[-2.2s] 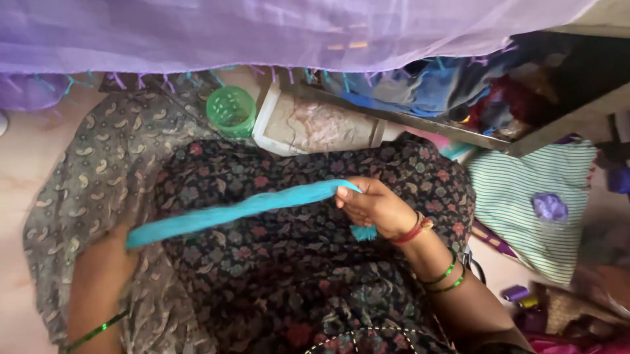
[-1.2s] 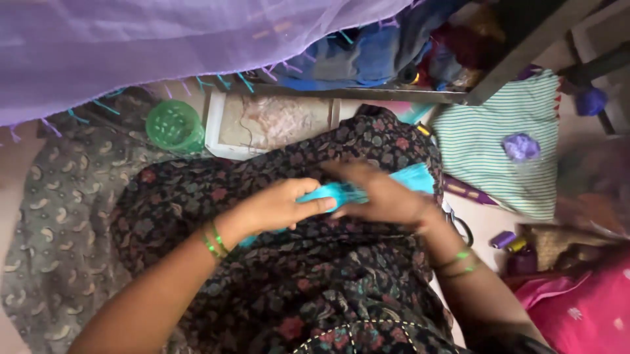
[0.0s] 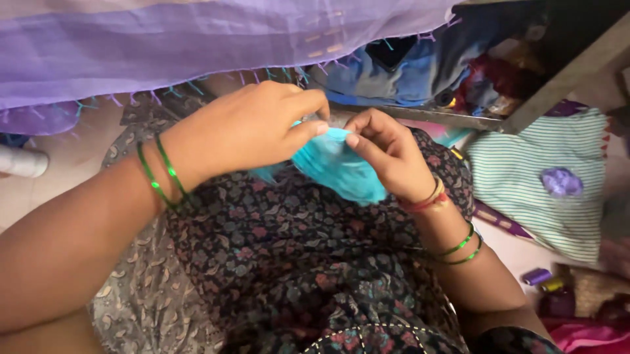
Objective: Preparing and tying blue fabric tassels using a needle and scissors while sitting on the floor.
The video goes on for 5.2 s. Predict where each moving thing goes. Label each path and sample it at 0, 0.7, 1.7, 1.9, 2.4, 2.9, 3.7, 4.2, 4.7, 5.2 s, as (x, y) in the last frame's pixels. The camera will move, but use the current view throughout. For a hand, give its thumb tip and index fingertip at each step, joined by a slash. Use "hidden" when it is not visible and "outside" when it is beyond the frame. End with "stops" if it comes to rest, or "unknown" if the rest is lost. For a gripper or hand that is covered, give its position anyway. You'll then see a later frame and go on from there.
thick turquoise thread bundle: (330, 162) (307, 165) (314, 196) (289, 215) (272, 240) (237, 253) (198, 295) (237, 265) (256, 248) (236, 253)
thin turquoise thread strand: hidden hidden hidden (314, 206) (229, 197) (206, 206) (179, 228) (178, 247) (236, 220) (328, 177)
left hand: (323, 127)/(314, 117) (324, 140)/(318, 133) (298, 195)/(298, 207) (244, 233)/(253, 242) (195, 226)/(209, 230) (155, 243)/(165, 252) (123, 275)/(135, 283) (114, 314)/(119, 306) (10, 296)/(5, 292) (319, 177)/(315, 173)
right hand: (349, 141)/(346, 138) (339, 154)/(332, 146) (357, 193)/(352, 195) (360, 189)/(355, 190) (232, 226)/(222, 216) (255, 231)/(248, 229) (170, 313)/(154, 302) (277, 240)/(286, 238) (299, 228)/(296, 217) (335, 187)/(336, 181)

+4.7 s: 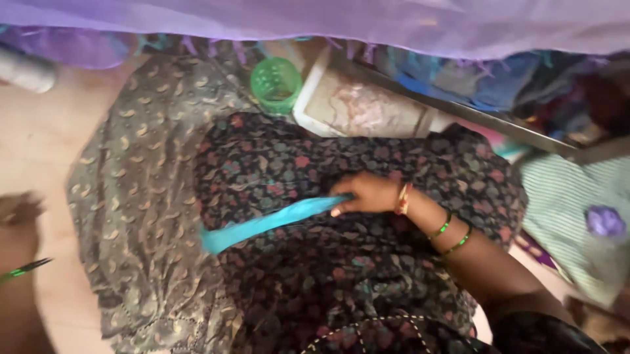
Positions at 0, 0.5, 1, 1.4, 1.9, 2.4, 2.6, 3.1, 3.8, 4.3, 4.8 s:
thin turquoise thread strand: (272, 189) (387, 173) (322, 170) (246, 185) (287, 173) (313, 174) (323, 173) (319, 177) (292, 176) (278, 174) (277, 171)
black-handled scissors: hidden (514, 273) (514, 273) (514, 273) (514, 273) (514, 273) (517, 272) (499, 295) (503, 260) (428, 223) (435, 232)
left hand: (39, 204)/(35, 199) (380, 170)/(376, 165) (256, 157)/(255, 155) (330, 194)/(333, 167) (404, 211)/(405, 205) (423, 202)/(415, 201) (431, 202)/(426, 196) (427, 192)/(424, 188) (412, 170)/(411, 173) (390, 168)/(389, 172) (379, 166)/(378, 168)
right hand: (336, 215)/(333, 202) (393, 184)/(393, 179) (404, 191)/(395, 196) (350, 191)/(347, 194) (403, 208)/(399, 211) (506, 270)/(508, 270) (489, 296)/(498, 287) (470, 322)/(487, 321) (462, 307)/(466, 300) (429, 276)/(425, 271) (438, 280)/(447, 268)

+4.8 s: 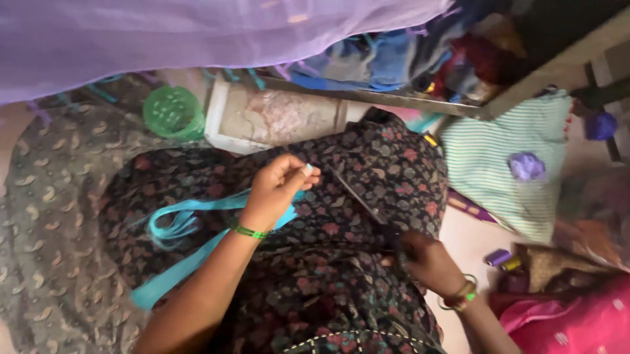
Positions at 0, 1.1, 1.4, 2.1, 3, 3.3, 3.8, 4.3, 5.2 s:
thin turquoise thread strand: (197, 206) (154, 204) (164, 205) (230, 200) (233, 196) (227, 197) (229, 195) (217, 198) (212, 194)
green plastic cup: (173, 113) (190, 111) (308, 114) (480, 234) (458, 232) stops
left hand: (306, 169)/(306, 172) (208, 210)/(215, 212) (245, 201)/(250, 204) (308, 185)/(311, 185) (307, 185)/(311, 185) (306, 185)/(309, 185) (310, 184)/(313, 184) (305, 185)/(309, 185) (302, 190)/(305, 191)
right hand: (395, 262)/(401, 247) (239, 145)/(220, 134) (343, 156)/(334, 148) (480, 275)/(473, 265) (447, 237)/(448, 240) (476, 240)/(471, 233) (501, 248)/(502, 238) (450, 233)/(446, 227) (452, 234)/(457, 234)

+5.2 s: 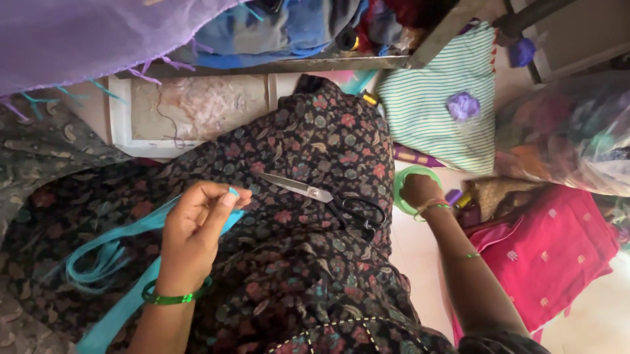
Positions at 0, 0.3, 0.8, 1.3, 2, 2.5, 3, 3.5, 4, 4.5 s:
thin turquoise thread strand: (113, 236) (98, 246) (112, 236) (132, 235) (110, 239) (107, 240) (90, 256) (109, 245) stops
large metal needle: hidden hidden hidden hidden hidden (268, 191) (262, 187) (258, 206) (256, 219) (249, 221)
left hand: (230, 198)/(235, 198) (248, 201)/(251, 197) (259, 210)/(260, 211) (265, 210)/(267, 211) (266, 213)/(263, 212) (256, 226)/(261, 226) (245, 234)/(245, 221) (241, 212)/(242, 205) (238, 218)/(242, 211) (233, 218)/(239, 215)
right hand: (405, 189)/(410, 188) (417, 184)/(416, 174) (413, 187)/(406, 178) (424, 186)/(423, 180) (412, 182)/(414, 180) (273, 232)/(258, 210) (265, 211)/(268, 211) (277, 219)/(270, 206) (263, 236)/(265, 229) (257, 239)/(256, 231)

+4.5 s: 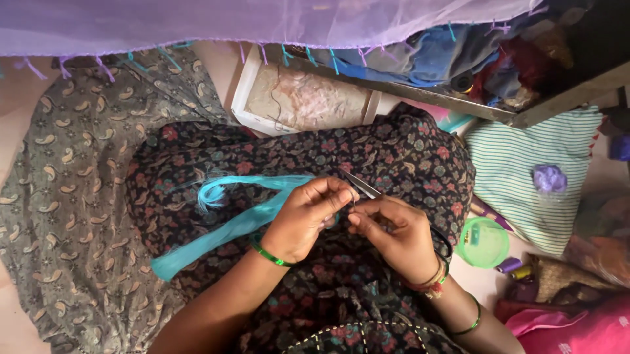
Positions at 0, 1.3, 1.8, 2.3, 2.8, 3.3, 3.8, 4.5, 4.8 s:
thin turquoise thread strand: (246, 180) (247, 179) (251, 180) (249, 183) (247, 184) (247, 184) (247, 185) (263, 182) (274, 181)
large metal needle: (353, 203) (371, 197) (379, 175) (387, 152) (357, 181) (355, 185) (352, 190) hidden hidden
left hand: (343, 194)/(347, 194) (348, 200)/(350, 197) (348, 210)/(353, 207) (349, 178)/(344, 172) (343, 179)/(347, 173) (343, 180)/(347, 174) (348, 185)/(350, 181) (361, 202)/(359, 183) (356, 191)/(357, 183)
right hand: (355, 220)/(355, 213) (373, 216)/(374, 203) (373, 210)/(363, 200) (376, 180)/(367, 171) (363, 199)/(363, 192) (357, 198)/(359, 190) (356, 201)/(357, 195) (368, 178)/(371, 175) (380, 170)/(373, 172)

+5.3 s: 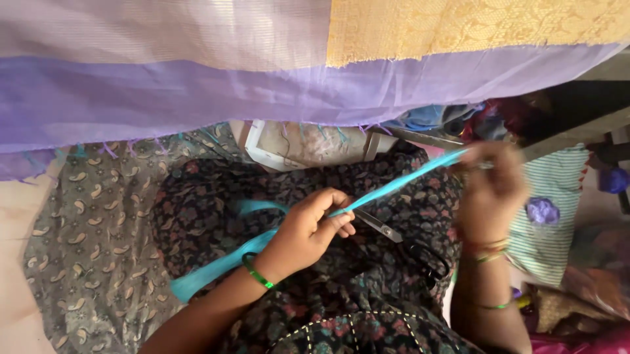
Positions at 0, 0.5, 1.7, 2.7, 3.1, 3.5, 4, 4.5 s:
thick turquoise thread bundle: (228, 263) (228, 263) (228, 263) (228, 263) (228, 263) (228, 263) (228, 263) (202, 240)
thin turquoise thread strand: (394, 186) (340, 173) (379, 135) (564, 187) (538, 176) (523, 170) (500, 170) (500, 170)
left hand: (348, 215)/(347, 212) (351, 166)/(346, 175) (396, 66)/(411, 80) (357, 194)/(352, 193) (314, 186)/(312, 177) (283, 168)/(282, 154) (229, 170)/(224, 158) (206, 215)/(201, 193)
right hand: (465, 154)/(465, 158) (336, 187)/(336, 180) (417, 89)/(419, 82) outside outside (473, 198)/(470, 189) (371, 187)/(370, 176) (271, 227)/(265, 217)

